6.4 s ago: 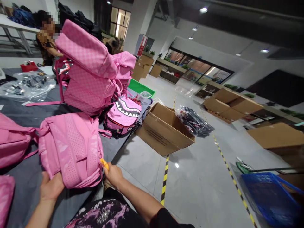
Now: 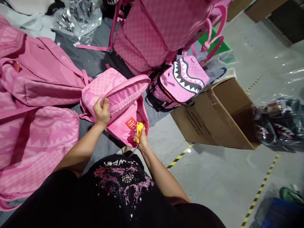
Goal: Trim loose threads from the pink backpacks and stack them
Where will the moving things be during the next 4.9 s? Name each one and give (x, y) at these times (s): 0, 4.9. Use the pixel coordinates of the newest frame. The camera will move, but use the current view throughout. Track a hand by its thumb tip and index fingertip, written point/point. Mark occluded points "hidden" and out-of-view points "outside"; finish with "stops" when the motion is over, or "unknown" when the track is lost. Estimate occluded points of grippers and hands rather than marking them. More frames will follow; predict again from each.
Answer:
pink backpack: (116, 104) (128, 104)
pink backpack with black shark mouth: (180, 81) outside
left hand: (107, 99)/(105, 109) outside

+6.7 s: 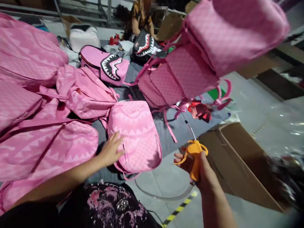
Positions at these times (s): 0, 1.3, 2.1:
yellow air blow gun: (195, 155) (195, 186) (213, 127)
pink backpack: (134, 136) (157, 146) (192, 133)
left hand: (124, 151)/(126, 136) (175, 162)/(164, 149) (206, 141)/(197, 134)
right hand: (197, 148)/(180, 148) (193, 188)/(186, 187) (213, 127)/(203, 129)

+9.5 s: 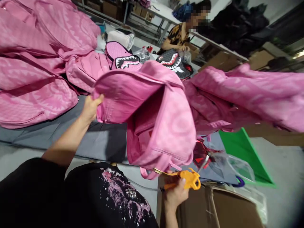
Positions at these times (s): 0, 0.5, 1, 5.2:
yellow air blow gun: (188, 180) (143, 149) (148, 150) hidden
pink backpack: (152, 117) (139, 110) (125, 102) hidden
pink backpack: (88, 70) (88, 70) (88, 70) (96, 108)
right hand: (178, 175)/(172, 171) (140, 151)/(139, 157) (146, 149)/(144, 153) unknown

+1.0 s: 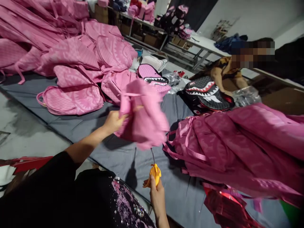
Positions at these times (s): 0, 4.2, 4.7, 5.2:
yellow air blow gun: (154, 175) hidden hidden (119, 122)
pink backpack: (143, 115) hidden (146, 133) (146, 133)
pink backpack: (115, 85) (115, 114) (114, 120) (108, 122)
left hand: (136, 114)/(128, 121) (100, 110)/(96, 100) (100, 135)/(96, 118) (75, 121)/(80, 125)

